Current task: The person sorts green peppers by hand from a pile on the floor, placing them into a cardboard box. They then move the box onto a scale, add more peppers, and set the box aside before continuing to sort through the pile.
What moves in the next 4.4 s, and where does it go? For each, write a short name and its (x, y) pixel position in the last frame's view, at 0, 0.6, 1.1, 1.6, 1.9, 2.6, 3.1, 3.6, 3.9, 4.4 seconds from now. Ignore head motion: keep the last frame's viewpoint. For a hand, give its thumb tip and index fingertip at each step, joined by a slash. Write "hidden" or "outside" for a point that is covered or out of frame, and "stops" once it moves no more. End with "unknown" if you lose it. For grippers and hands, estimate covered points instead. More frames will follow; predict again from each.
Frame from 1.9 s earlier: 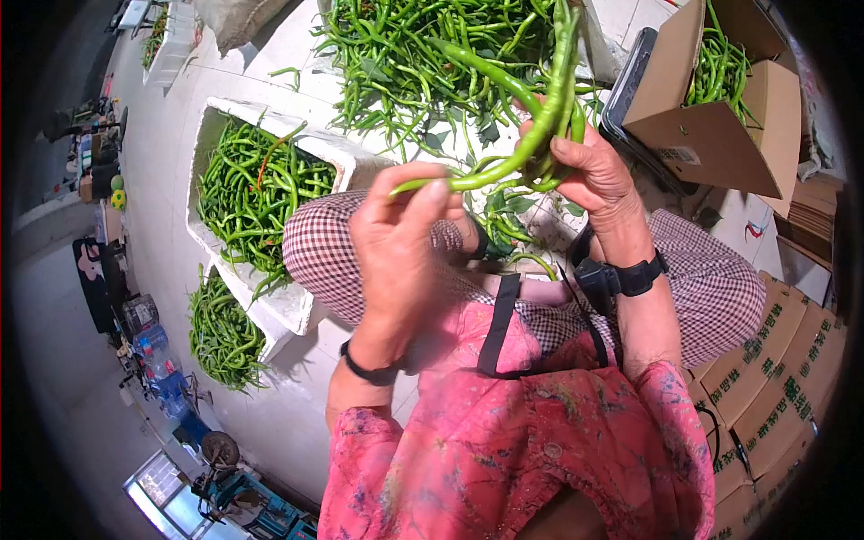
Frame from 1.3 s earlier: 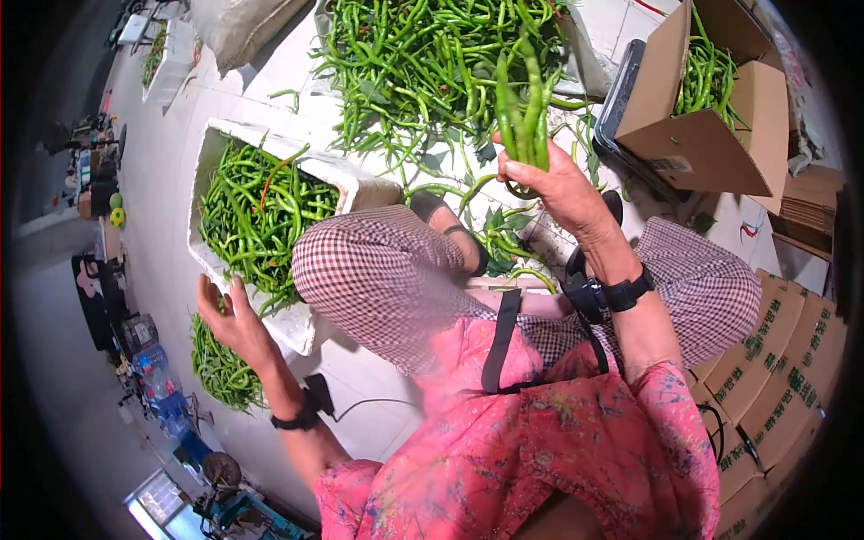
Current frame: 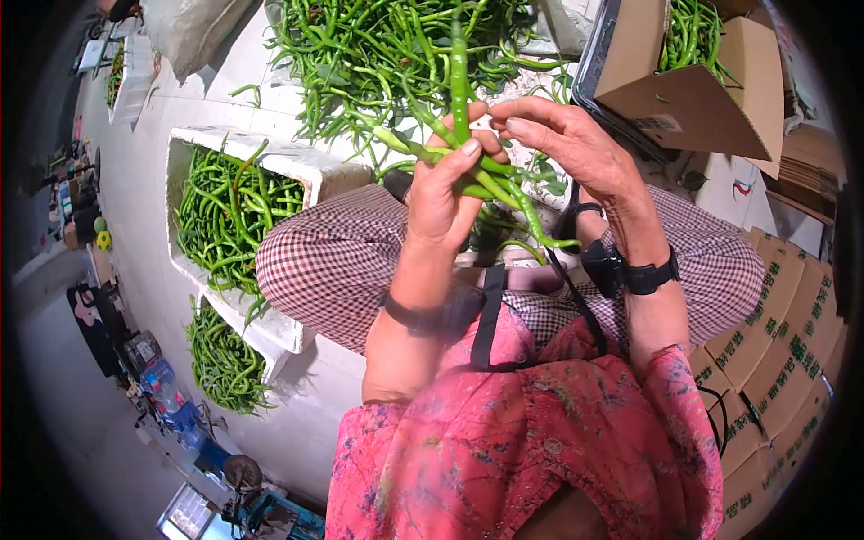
small bunch of green peppers: (466, 165) (473, 171) (456, 163) (439, 155) (457, 157) (468, 165) (508, 102) (550, 99) (543, 88) (560, 81)
long green pepper: (460, 101) (521, 117) (227, 291) hidden hidden hidden hidden hidden hidden hidden
left hand: (472, 149)/(475, 112) (478, 140)/(482, 131) (426, 151)/(428, 132) (433, 137)/(440, 117) (448, 136)/(447, 114) (434, 131)/(442, 128) (471, 136)/(477, 122) (551, 176)/(553, 167) (545, 168)/(546, 162) (529, 167)/(540, 169)
right hand: (512, 124)/(498, 118) (528, 100)/(522, 107) (257, 188)/(269, 157) (477, 172)/(468, 171) (481, 177)/(463, 171) (470, 186)/(453, 144) (519, 122)/(487, 106) (544, 86)/(508, 71) (536, 85)/(504, 76) (557, 77)/(515, 59)

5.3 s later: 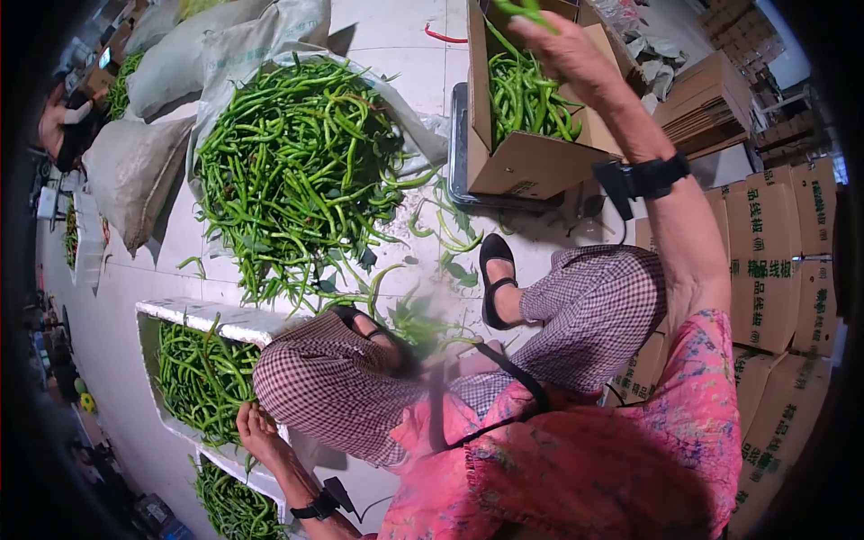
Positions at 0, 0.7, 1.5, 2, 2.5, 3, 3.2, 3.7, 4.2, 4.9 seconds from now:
large bunch of green peppers: hidden hidden hidden hidden hidden (254, 194) (252, 196) (248, 200) (224, 207) (160, 231)
left hand: (248, 410)/(245, 402) (301, 296)/(303, 293) (265, 268)/(244, 263) (232, 241)/(229, 235) (234, 270)/(228, 251) (272, 198)/(234, 194) (270, 197)/(231, 201) (258, 207)/(231, 202) (231, 209)/(221, 201) (155, 261)/(157, 210)
right hand: (517, 24)/(515, 30) (491, 109)/(474, 100) (394, 244)/(396, 241) (333, 190)/(332, 189) (342, 209)/(344, 209) (345, 243)/(345, 245) (348, 246)/(347, 248) (350, 246)/(348, 246) (345, 247)/(347, 245) (336, 225)/(334, 219)

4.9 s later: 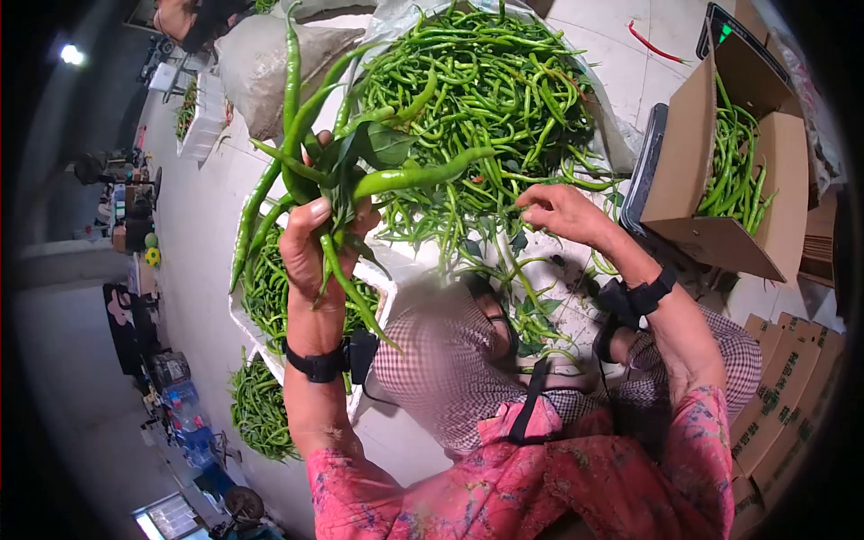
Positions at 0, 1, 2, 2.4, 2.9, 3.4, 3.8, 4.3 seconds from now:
large bunch of green peppers: (331, 169) (523, 312) (535, 274) (527, 283) (502, 283) (544, 289) (525, 280) (513, 280)
left hand: (319, 209)/(328, 137) (555, 335)/(521, 271) (561, 305)/(527, 258) (540, 289)/(533, 265) (501, 292)/(496, 263) (532, 317)/(526, 281) (540, 306)/(530, 268) (535, 296)/(524, 259)
right hand: (526, 217)/(522, 207) (541, 358)/(549, 342) (544, 296)/(563, 279) (566, 295)/(557, 262) (674, 291)/(661, 281) (617, 272)/(601, 264) (637, 282)/(622, 261) (635, 291)/(625, 270)

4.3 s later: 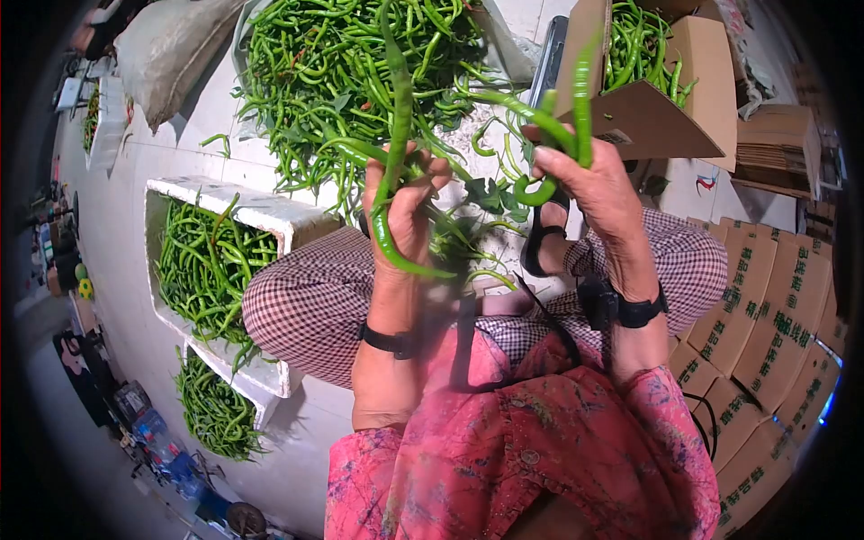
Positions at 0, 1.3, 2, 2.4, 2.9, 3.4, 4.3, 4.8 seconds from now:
large bunch of green peppers: (394, 169) (469, 184) (437, 179) (501, 228) (506, 213) (498, 191) (532, 190) (539, 195)
left hand: (424, 183)/(404, 144) (489, 222)/(489, 174) (463, 201)/(468, 168) (512, 261)/(525, 228) (512, 247)/(521, 218) (499, 226)/(504, 208) (497, 211)/(502, 204) (467, 181)/(489, 186)
right hand: (541, 151)/(526, 136) (518, 158)/(490, 137) (556, 129)/(548, 128) (526, 178)/(521, 165) (558, 129)/(549, 127) (505, 205)/(502, 190) (533, 165)/(533, 139) (529, 199)/(519, 177)

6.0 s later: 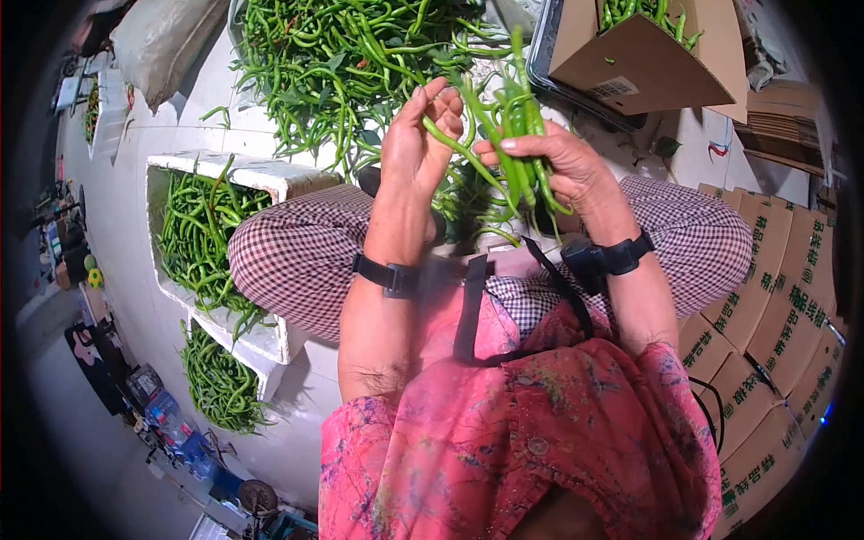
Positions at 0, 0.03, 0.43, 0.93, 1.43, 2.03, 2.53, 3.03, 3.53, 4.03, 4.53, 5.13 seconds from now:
large bunch of green peppers: (517, 142) (510, 141) (496, 139) (496, 128) (486, 124) (440, 106) (441, 104) (441, 103) (462, 119) stops
left hand: (417, 89)/(445, 83) (416, 89)/(445, 82) (461, 109)/(471, 113) (497, 127)/(485, 124) (469, 111)/(468, 109) (441, 102)/(451, 87) (453, 112)/(453, 88) (463, 107)/(459, 96) (491, 119)/(474, 109) (459, 108)/(459, 92) (467, 115)/(466, 92) (479, 119)/(466, 112)
right hand: (507, 144)/(491, 125) (502, 148)/(484, 129) (486, 145)/(467, 122) (507, 110)/(493, 106) (516, 107)/(490, 104) (570, 69)/(534, 71) (515, 108)/(509, 99) (489, 139)/(478, 113) (492, 137)/(489, 122) (512, 106)/(486, 119) (487, 151)/(484, 127) (470, 144)/(485, 114)

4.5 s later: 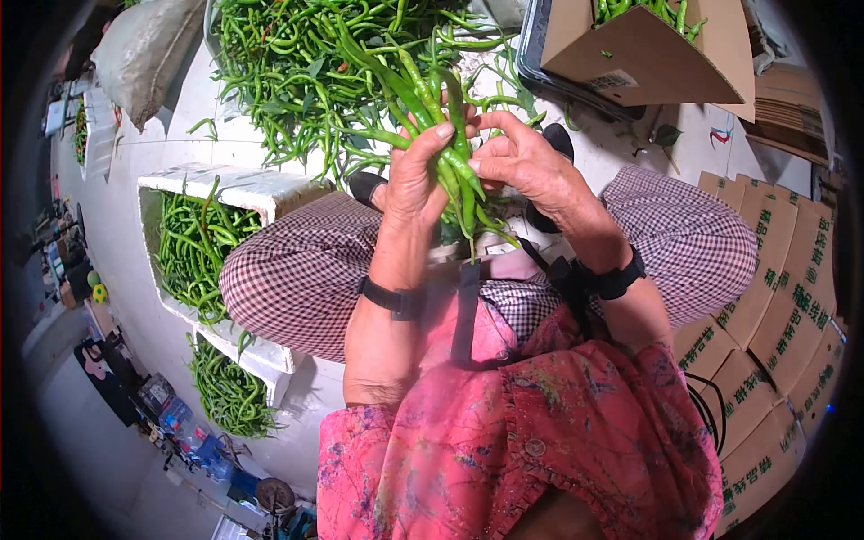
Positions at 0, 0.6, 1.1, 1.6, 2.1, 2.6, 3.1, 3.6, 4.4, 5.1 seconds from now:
large bunch of green peppers: (443, 138) (442, 133) (503, 106) (520, 113) (524, 123) (525, 117) (519, 110) (540, 127) (552, 139) (548, 121)
left hand: (449, 129)/(449, 100) (464, 129)/(451, 120) (509, 160)/(485, 97) (394, 134)/(399, 119) (487, 167)/(488, 151) (489, 164)/(492, 144) (484, 165)/(481, 156) (458, 168)/(477, 139) (380, 168)/(386, 144) (473, 209)/(476, 200)
right hand: (472, 167)/(469, 138) (454, 158)/(472, 121) (492, 97)/(465, 98) (524, 97)/(497, 58) (545, 104)/(481, 56) (544, 103)/(485, 59) (525, 112)/(463, 63) (540, 108)/(496, 45) (575, 114)/(513, 43) (567, 86)/(511, 28)

